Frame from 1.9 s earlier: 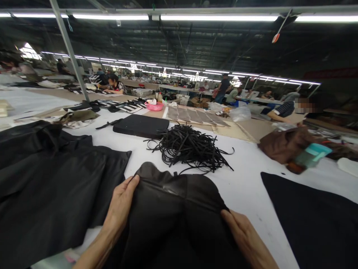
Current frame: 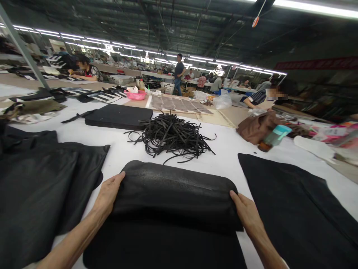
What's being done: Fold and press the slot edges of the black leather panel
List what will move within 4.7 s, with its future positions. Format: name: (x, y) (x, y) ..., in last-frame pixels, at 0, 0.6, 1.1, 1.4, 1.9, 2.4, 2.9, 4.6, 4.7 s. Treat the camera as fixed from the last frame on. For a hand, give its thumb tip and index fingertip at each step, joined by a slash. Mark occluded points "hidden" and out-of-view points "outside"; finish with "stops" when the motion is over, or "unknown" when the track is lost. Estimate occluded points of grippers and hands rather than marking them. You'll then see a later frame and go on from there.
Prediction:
black leather panel: (175, 205) (177, 219) (176, 234) (176, 249) (176, 249) (174, 242) (171, 246) (173, 242) (173, 240)
left hand: (127, 174)/(129, 177) (154, 190)/(159, 179) outside/(181, 229) outside/(181, 241) outside (144, 232)/(149, 229) (173, 190)/(169, 192) (141, 197)/(138, 199) (142, 195)/(140, 195)
right hand: (230, 190)/(235, 204) (222, 186)/(224, 192) (241, 187)/(242, 189) (200, 263)/(195, 242) unknown

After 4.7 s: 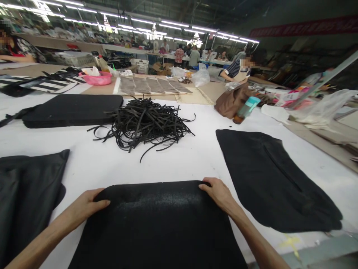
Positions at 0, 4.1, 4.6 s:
black leather panel: (157, 232) (143, 232) (145, 221)
left hand: (113, 202)/(113, 201) (117, 206)/(120, 190) (113, 193)/(119, 183)

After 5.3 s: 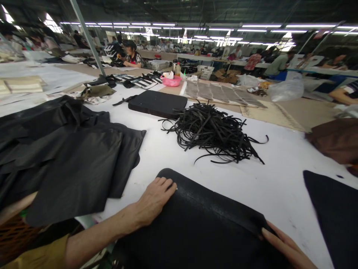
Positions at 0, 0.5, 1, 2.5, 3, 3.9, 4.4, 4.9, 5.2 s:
black leather panel: (193, 233) (203, 245) (201, 241) (203, 217) (201, 202) (198, 241) stops
thin black strip: hidden hidden hidden hidden hidden (254, 229) (201, 244) (186, 239) (212, 224)
left hand: (162, 193)/(176, 184) (158, 194)/(176, 187) (158, 193)/(174, 188) (147, 189)/(164, 182) (164, 176)/(174, 173) (180, 144)/(177, 152) (191, 240)/(194, 230) (145, 220)/(148, 213) (175, 194)/(171, 203)
right hand: (261, 226)/(251, 213) (283, 234)/(274, 220) (280, 251)/(265, 233) (275, 246)/(270, 236) (250, 195)/(240, 191) (262, 238)/(252, 239) (211, 254)/(209, 265) outside (264, 253)/(256, 253)

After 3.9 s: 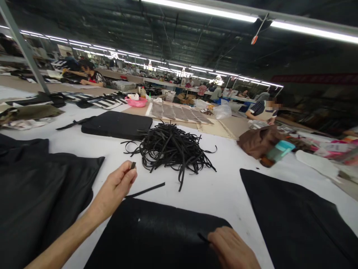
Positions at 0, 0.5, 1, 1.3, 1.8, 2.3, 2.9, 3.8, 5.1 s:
thin black strip: (202, 238) outside outside (177, 250) (179, 234) (177, 234) (176, 234) (175, 235) (173, 234)
left hand: (137, 170)/(134, 179) outside/(155, 267) outside (135, 230)/(130, 244) (135, 221)/(135, 227) (131, 225)/(133, 228) (133, 223)/(133, 228) (136, 221)/(133, 228) (137, 222)/(131, 228)
right hand: (213, 243)/(208, 248) outside outside (222, 259)/(218, 263) (218, 242)/(221, 259) (215, 241)/(221, 258) (216, 240)/(222, 257) (216, 243)/(220, 258) (219, 242)/(220, 254)

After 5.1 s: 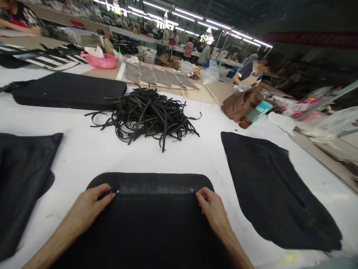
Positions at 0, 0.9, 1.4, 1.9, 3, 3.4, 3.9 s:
left hand: (116, 193)/(111, 199) (114, 194)/(109, 200) (110, 195)/(109, 196) (115, 200)/(125, 189) (133, 209)/(147, 194) stops
right hand: (198, 193)/(198, 201) (196, 193)/(198, 200) (196, 193)/(199, 200) (194, 196)/(191, 194) (170, 201)/(165, 197) stops

